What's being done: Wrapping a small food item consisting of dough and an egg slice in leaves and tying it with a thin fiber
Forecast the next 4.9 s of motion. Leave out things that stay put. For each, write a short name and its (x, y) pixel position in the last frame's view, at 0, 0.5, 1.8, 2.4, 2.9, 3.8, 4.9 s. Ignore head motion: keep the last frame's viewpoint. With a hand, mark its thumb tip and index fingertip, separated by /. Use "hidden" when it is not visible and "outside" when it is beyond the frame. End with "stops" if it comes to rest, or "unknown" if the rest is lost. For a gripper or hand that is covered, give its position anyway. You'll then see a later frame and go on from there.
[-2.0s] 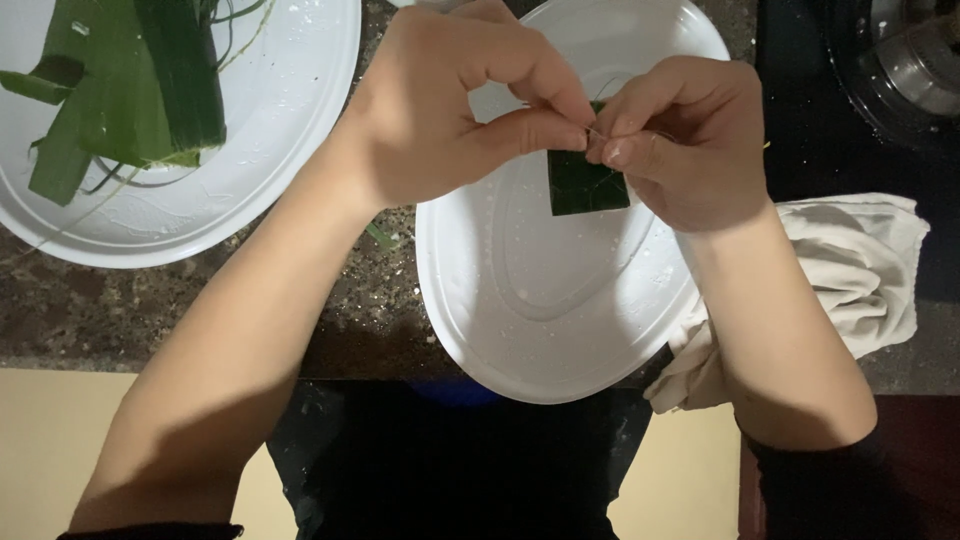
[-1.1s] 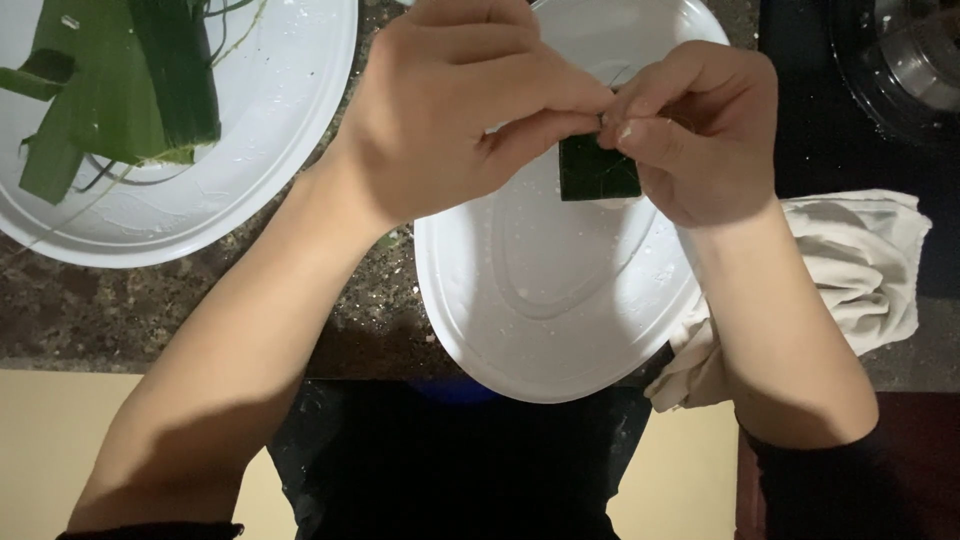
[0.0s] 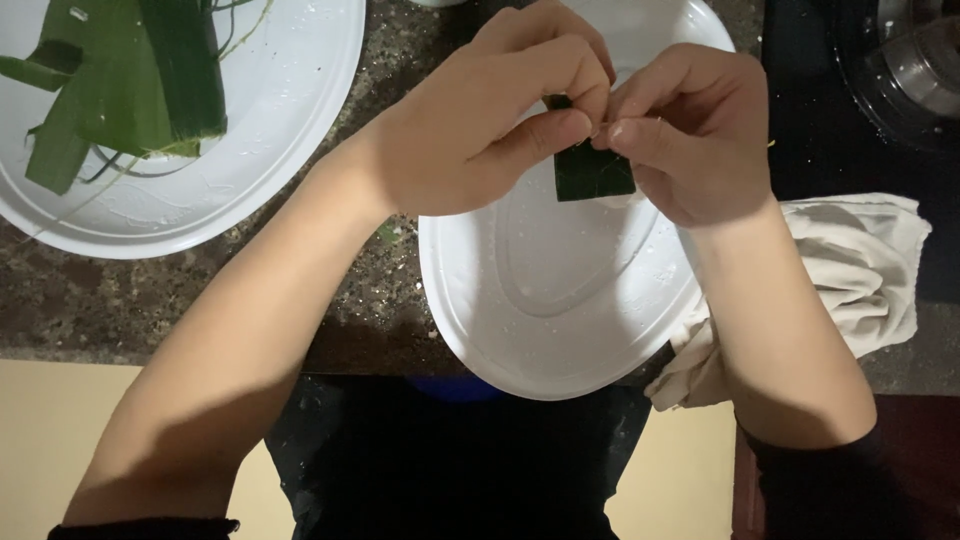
green leaf-wrapped parcel: (593, 158) (598, 155) (607, 156) (620, 163) (611, 165) (589, 181) (586, 191)
thin tying fiber: (595, 137) (598, 140) (612, 138) (609, 144) (609, 152) (587, 172) (578, 184)
left hand: (585, 116)/(574, 134) (581, 134)/(592, 135) (611, 133)/(588, 141) (594, 112)/(590, 132) (597, 108)/(587, 142) (599, 101)/(586, 129) (597, 86)/(585, 131)
right hand: (616, 129)/(621, 123) (623, 124)/(622, 113) (649, 141)/(656, 142) (679, 147)/(681, 138) (660, 124)/(670, 130) (626, 164)/(647, 138) (627, 130)/(643, 102)

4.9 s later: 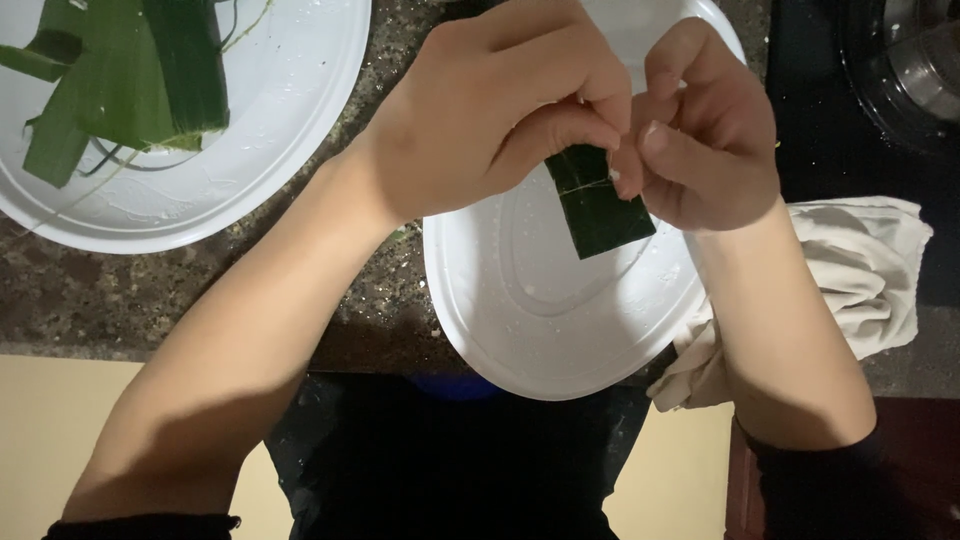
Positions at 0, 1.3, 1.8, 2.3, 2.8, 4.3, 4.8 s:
green leaf-wrapped parcel: (597, 192) (585, 218) (585, 213) (606, 197) (623, 147) (578, 198) (579, 217)
thin tying fiber: (591, 185) (581, 209) (581, 204) (604, 186) (622, 142) (587, 177) (579, 200)
left hand: (614, 86)/(601, 132) (613, 110)/(609, 154) (620, 116)/(618, 155) (620, 110)/(611, 143) (609, 69)/(607, 67) (652, 93)/(600, 142) (672, 125)/(625, 153)
right hand: (641, 131)/(658, 103) (656, 211)/(641, 102) (631, 188)/(630, 104) (661, 153)/(676, 117) (693, 113)/(717, 99) (639, 153)/(653, 90) (612, 213)/(616, 96)

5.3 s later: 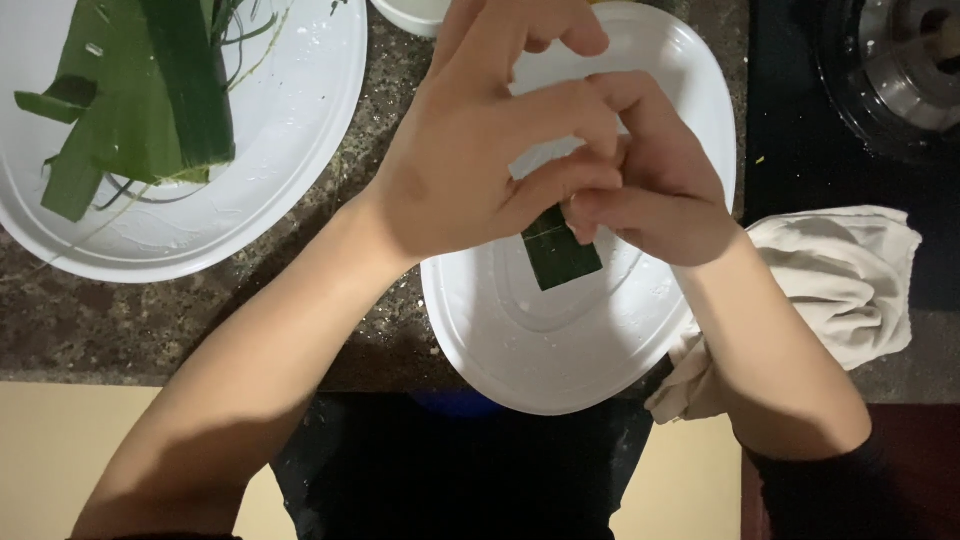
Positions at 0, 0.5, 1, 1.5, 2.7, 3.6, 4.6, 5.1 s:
green leaf-wrapped parcel: (559, 240) (580, 240) (577, 248) (583, 234) (575, 217) (559, 186) (598, 174) (590, 169)
thin tying fiber: (552, 229) (579, 240) (577, 247) (581, 232) (574, 216) (565, 175) (609, 175) (592, 176)
left hand: (617, 124)/(592, 149) (600, 148)/(606, 127) (601, 158)/(580, 177) (570, 157)/(552, 185) (380, 53)/(430, 61) (590, 139)/(577, 155) (570, 235)/(582, 192) (570, 181)/(546, 202)
right hand: (579, 200)/(577, 118) (644, 189)/(637, 98) (636, 187)/(622, 111) (644, 176)/(635, 95) (635, 156)/(627, 79) (640, 170)/(636, 63) (636, 208)/(693, 101) (647, 186)/(715, 78)

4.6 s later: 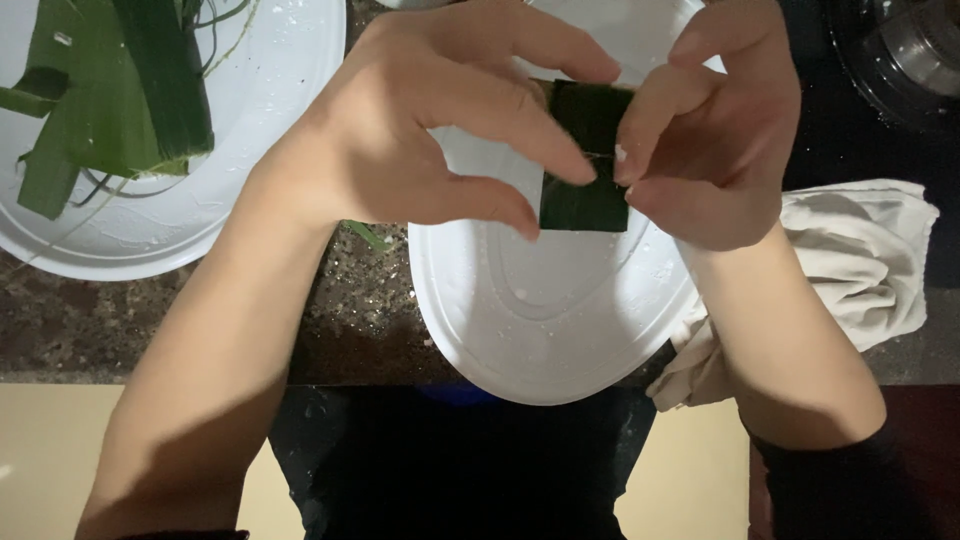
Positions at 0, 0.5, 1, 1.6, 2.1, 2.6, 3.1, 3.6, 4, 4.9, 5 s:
green leaf-wrapped parcel: (586, 156) (578, 150) (577, 153) (576, 163) (578, 174) (586, 177) (593, 176) (601, 185) (584, 202) (596, 204) (597, 202)
thin tying fiber: (598, 156) (581, 157) (581, 164) (579, 169) (576, 180) (574, 180) (580, 176) (581, 181) (568, 190) (583, 188) (582, 187)
left hand: (557, 223)/(569, 176) (555, 164)/(529, 188) (552, 171)/(535, 190) (557, 172)/(533, 198) (570, 186)/(539, 214) (567, 185)/(545, 217) (568, 169)/(550, 176) (564, 155)/(554, 161) (576, 128)/(561, 146) stops
right hand: (630, 191)/(690, 70) (643, 167)/(715, 43) (701, 98)/(701, 43) (669, 132)/(641, 152) (666, 148)/(637, 167) (647, 123)/(619, 141) (618, 162)/(629, 141) (627, 170)/(650, 114) (607, 184)/(623, 122) (619, 189)/(636, 103) (622, 188)/(639, 102)

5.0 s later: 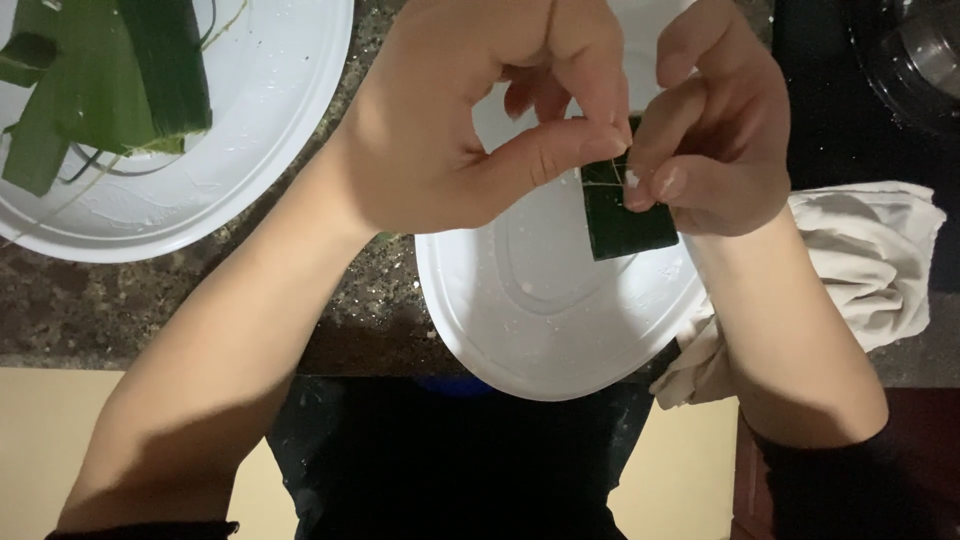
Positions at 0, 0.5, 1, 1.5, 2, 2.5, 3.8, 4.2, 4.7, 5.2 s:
green leaf-wrapped parcel: (624, 193) (600, 204) (585, 202) (615, 188) (618, 202) (624, 203) (626, 203) (636, 224) (626, 217) (598, 201)
thin tying fiber: (615, 177) (591, 196) (573, 193) (605, 179) (617, 186) (609, 189) (623, 193) (613, 191) (602, 188) (591, 186)
left hand: (625, 117)/(602, 130) (639, 120)/(610, 122) (609, 101)/(604, 143) (634, 125)/(611, 113) (634, 119)/(579, 147) (614, 90)/(556, 129) (633, 143)/(611, 147) (665, 185)/(651, 187) (653, 183)/(626, 194) (607, 121)/(580, 141)
right hand: (652, 180)/(676, 89) (622, 198)/(624, 101) (601, 190)/(600, 170) (645, 167)/(641, 161) (654, 181)/(650, 166) (657, 184)/(663, 164) (656, 192)/(666, 175) (660, 190)/(671, 176) (648, 197)/(663, 175) (617, 182)/(624, 171)

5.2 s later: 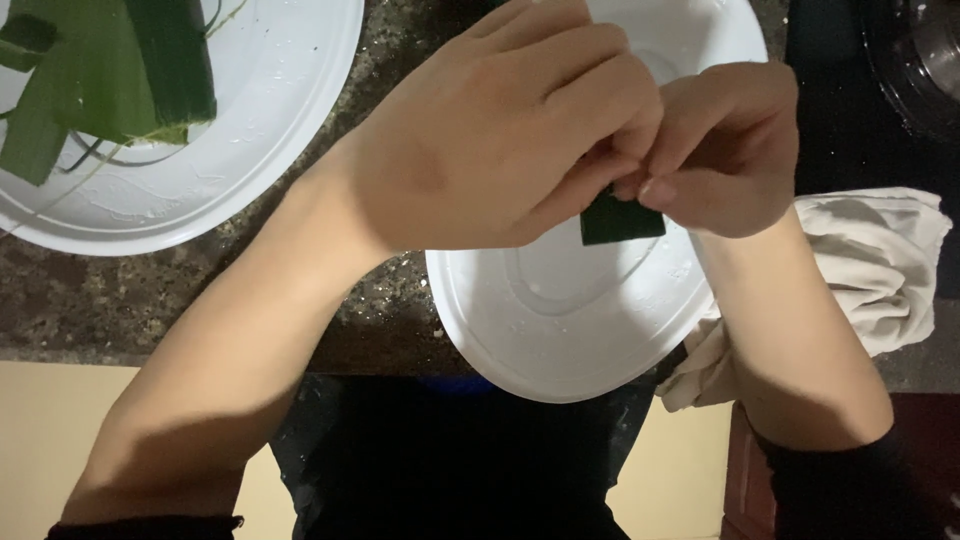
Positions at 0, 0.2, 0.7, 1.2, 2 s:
green leaf-wrapped parcel: (619, 202) (628, 189) (634, 187) (648, 172) (655, 179)
thin tying fiber: (615, 187) (619, 181) (630, 164) (639, 154) (651, 177)
left hand: (638, 122)/(612, 141) (629, 102)/(615, 134) (625, 114)/(612, 144) (620, 95)/(602, 130) (672, 137)/(669, 158)
right hand: (640, 184)/(647, 173) (654, 165)/(665, 153) (659, 169)/(677, 153) (685, 166)/(700, 148) (788, 174)/(718, 106)

